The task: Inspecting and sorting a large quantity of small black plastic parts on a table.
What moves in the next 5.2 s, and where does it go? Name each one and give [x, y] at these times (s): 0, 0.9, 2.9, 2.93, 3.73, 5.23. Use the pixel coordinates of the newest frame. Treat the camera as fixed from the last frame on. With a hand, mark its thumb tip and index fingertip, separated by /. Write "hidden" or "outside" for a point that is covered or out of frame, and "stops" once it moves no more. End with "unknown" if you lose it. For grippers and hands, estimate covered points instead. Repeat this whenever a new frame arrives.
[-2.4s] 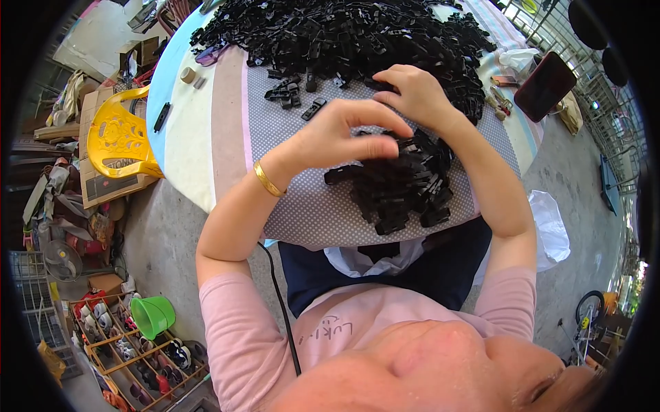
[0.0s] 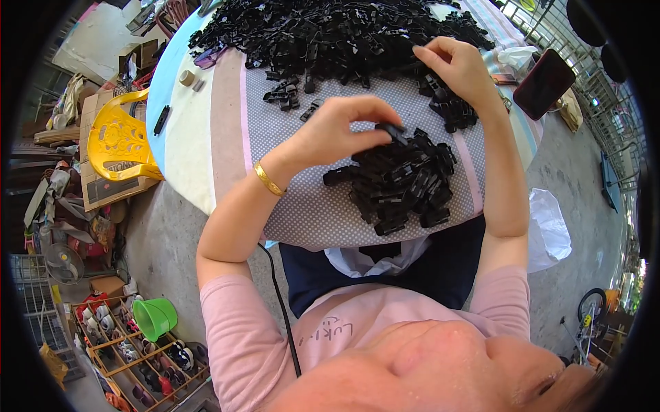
black plastic clip: hidden [340, 72] [392, 140] [396, 148] hidden hidden
small black plastic piece: [418, 48] [383, 84] hidden hidden hidden hidden
small black plastic piece: hidden hidden hidden hidden [409, 60] [368, 85]
left hand: [382, 134]/[395, 115] [337, 72]/[333, 67] [376, 130]/[385, 107] [378, 142]/[388, 123] [348, 82]/[355, 72] [355, 95]/[364, 77]
right hand: [414, 56]/[420, 58] [380, 84]/[374, 67] [385, 73]/[375, 70] [380, 81]/[373, 74] [411, 59]/[408, 53] [367, 81]/[372, 90]

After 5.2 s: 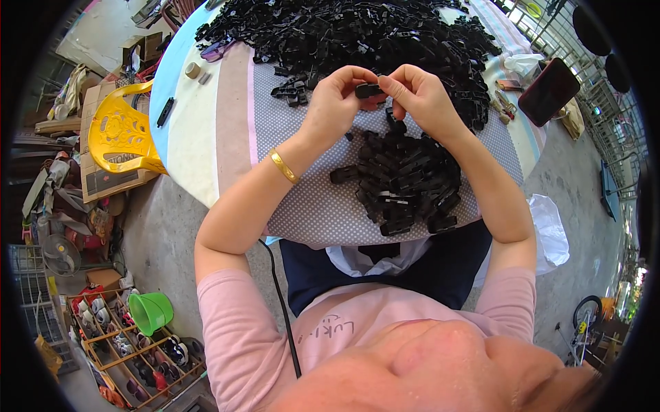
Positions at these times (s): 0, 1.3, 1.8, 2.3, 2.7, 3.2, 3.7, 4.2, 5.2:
black plastic clip: [368, 91] [403, 129] hidden hidden hidden hidden hidden hidden hidden
small black plastic piece: hidden hidden [368, 105] [408, 101] [376, 88] [387, 68] [382, 83] [387, 77] [390, 81]
glossy black plastic clip: hidden hidden hidden [397, 125] [360, 92] [358, 76] [360, 85] [366, 76] [370, 77]
left hand: [366, 94]/[375, 76] [394, 136]/[400, 115] [341, 76]/[343, 68] [389, 125]/[401, 113] [378, 98]/[380, 69] [361, 78]/[365, 55] [352, 90]/[366, 45] [364, 85]/[365, 45] [373, 92]/[370, 62]
right hand: [379, 81]/[383, 90] [396, 74]/[386, 71] [372, 109]/[368, 95] [411, 104]/[403, 91] [383, 94]/[377, 85] [395, 74]/[390, 63] [382, 93]/[373, 75] [385, 87]/[378, 68] [387, 91]/[384, 74]

